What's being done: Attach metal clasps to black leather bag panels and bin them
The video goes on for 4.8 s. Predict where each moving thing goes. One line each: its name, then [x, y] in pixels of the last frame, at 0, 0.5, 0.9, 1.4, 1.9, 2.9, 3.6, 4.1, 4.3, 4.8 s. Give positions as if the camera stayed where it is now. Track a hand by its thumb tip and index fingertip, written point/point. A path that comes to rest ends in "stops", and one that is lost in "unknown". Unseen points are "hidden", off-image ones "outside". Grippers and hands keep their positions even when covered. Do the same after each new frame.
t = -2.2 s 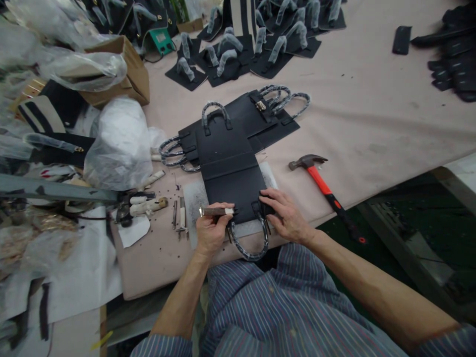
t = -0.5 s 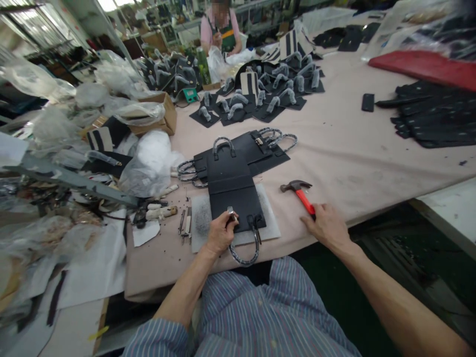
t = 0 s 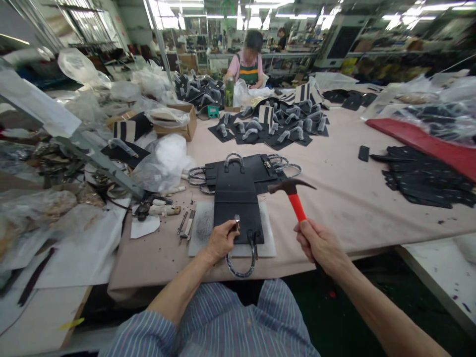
red and black claw hammer: [301, 218] [354, 168] [359, 178] [300, 230] [303, 242] stops
flat pronged metal punch with white tape: [237, 222] [237, 220] [237, 221] [236, 223] [235, 224] [228, 222] [230, 222] [232, 225] [235, 225] [237, 222]
right hand: [297, 223]/[297, 233] [308, 208]/[303, 221] [303, 216]/[300, 229] [300, 232]/[302, 242] [261, 241]/[253, 226] stops

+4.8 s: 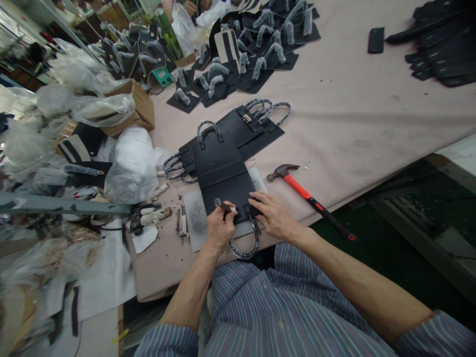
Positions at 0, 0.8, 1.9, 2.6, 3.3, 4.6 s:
red and black claw hammer: [308, 197] [297, 188] [346, 149] [292, 180] [307, 193] [307, 193]
flat pronged metal punch with white tape: [226, 206] [231, 203] [235, 200] [233, 201] [225, 200] hidden
left hand: [233, 211]/[235, 209] [235, 213]/[237, 210] [235, 214]/[236, 212] [234, 214]/[236, 212] [232, 211]/[234, 209] [178, 223]/[179, 225]
right hand: [261, 215]/[247, 202] [290, 201]/[287, 187] [301, 209]/[312, 217] [293, 201]/[307, 212] [248, 213]/[241, 202] [248, 212]/[242, 203]

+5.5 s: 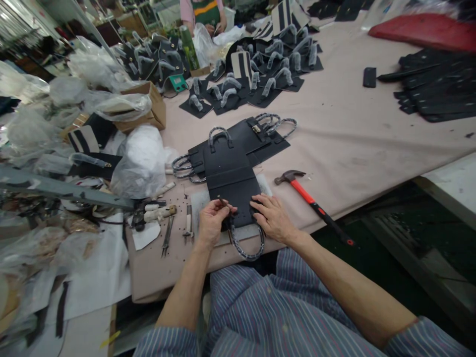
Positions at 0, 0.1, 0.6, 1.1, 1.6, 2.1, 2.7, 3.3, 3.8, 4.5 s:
red and black claw hammer: [311, 201] [311, 201] [311, 201] [311, 201] [311, 201] [309, 206] [280, 205] [274, 216] [302, 193] [304, 200]
thin metal hole punch: [225, 203] [229, 204] [231, 206] [231, 205] [235, 209] [238, 210] [240, 211] [239, 210] [241, 209] [188, 197]
left hand: [230, 207]/[225, 203] [238, 207]/[233, 206] [235, 207]/[235, 207] [235, 207]/[235, 207] [237, 211]/[240, 211] [240, 214]/[244, 213] [240, 214]/[244, 215] [240, 214]/[244, 216] [239, 214]/[244, 211] [192, 200]/[192, 203]
right hand: [256, 214]/[249, 204] [257, 214]/[250, 204] [257, 214]/[250, 204] [257, 214]/[250, 204] [265, 212]/[259, 202] [302, 209]/[304, 209] [283, 214]/[293, 222] [285, 220]/[296, 228] [298, 195]/[297, 195] [255, 218]/[247, 209]

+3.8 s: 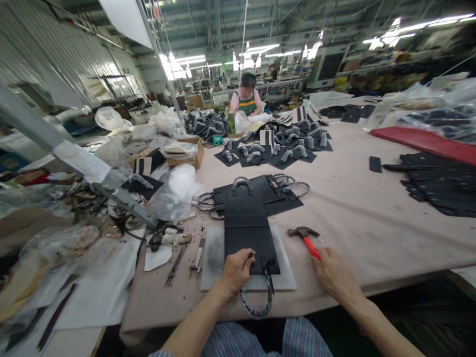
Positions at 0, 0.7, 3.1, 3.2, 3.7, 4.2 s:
red and black claw hammer: [315, 254] [319, 265] stops
black leather bag panel with metal clasp: [260, 188] [260, 188] [260, 188] [260, 188] [260, 188] [242, 193]
thin metal hole punch: [252, 254] [205, 229] [193, 247] stops
left hand: [251, 258]/[255, 257] [210, 233]/[209, 236] outside outside [206, 216]/[211, 212] [230, 195]/[229, 194]
right hand: [310, 255]/[310, 255] [265, 268]/[258, 255] [271, 269]/[269, 260] [270, 265]/[268, 256] [268, 259]/[264, 249] [266, 259]/[263, 247]

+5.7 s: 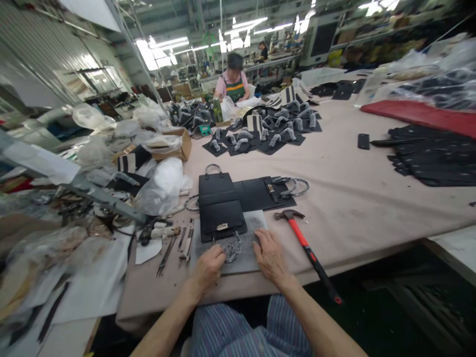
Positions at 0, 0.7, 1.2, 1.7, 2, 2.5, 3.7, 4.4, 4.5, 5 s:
black leather bag panel with metal clasp: [220, 204] [227, 210] [226, 216] stops
metal punch with wrapped shaft: [188, 243] [188, 243] [188, 243] [188, 243] [188, 242] [182, 244] [197, 246] [197, 255] [196, 256] [200, 250]
left hand: [216, 260]/[223, 266] [218, 269]/[231, 273] [225, 287]/[233, 291] [179, 256]/[183, 254] [189, 251]/[185, 252] [188, 248]/[186, 250] [206, 249]/[206, 246] stops
right hand: [256, 242]/[252, 233] [259, 241]/[253, 231] [250, 252]/[248, 240] [250, 251]/[248, 240] [251, 250]/[248, 240] stops

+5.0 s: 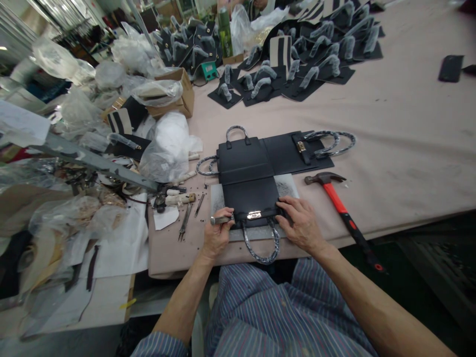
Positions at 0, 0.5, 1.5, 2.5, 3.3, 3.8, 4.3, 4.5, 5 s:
red and black claw hammer: [344, 212] [344, 212] [345, 216] [334, 217] [295, 207] [303, 168] [308, 197] [292, 205] [343, 199]
metal punch with wrapped shaft: [222, 219] [225, 213] [229, 203] [226, 208] [231, 206] stops
right hand: [279, 215]/[276, 205] [279, 215]/[276, 205] [332, 215]/[335, 213] [322, 218]/[320, 224] [294, 216]/[309, 230] [290, 195]/[292, 204] [291, 214]/[290, 219] [296, 219]/[307, 225] [320, 205]/[317, 194]

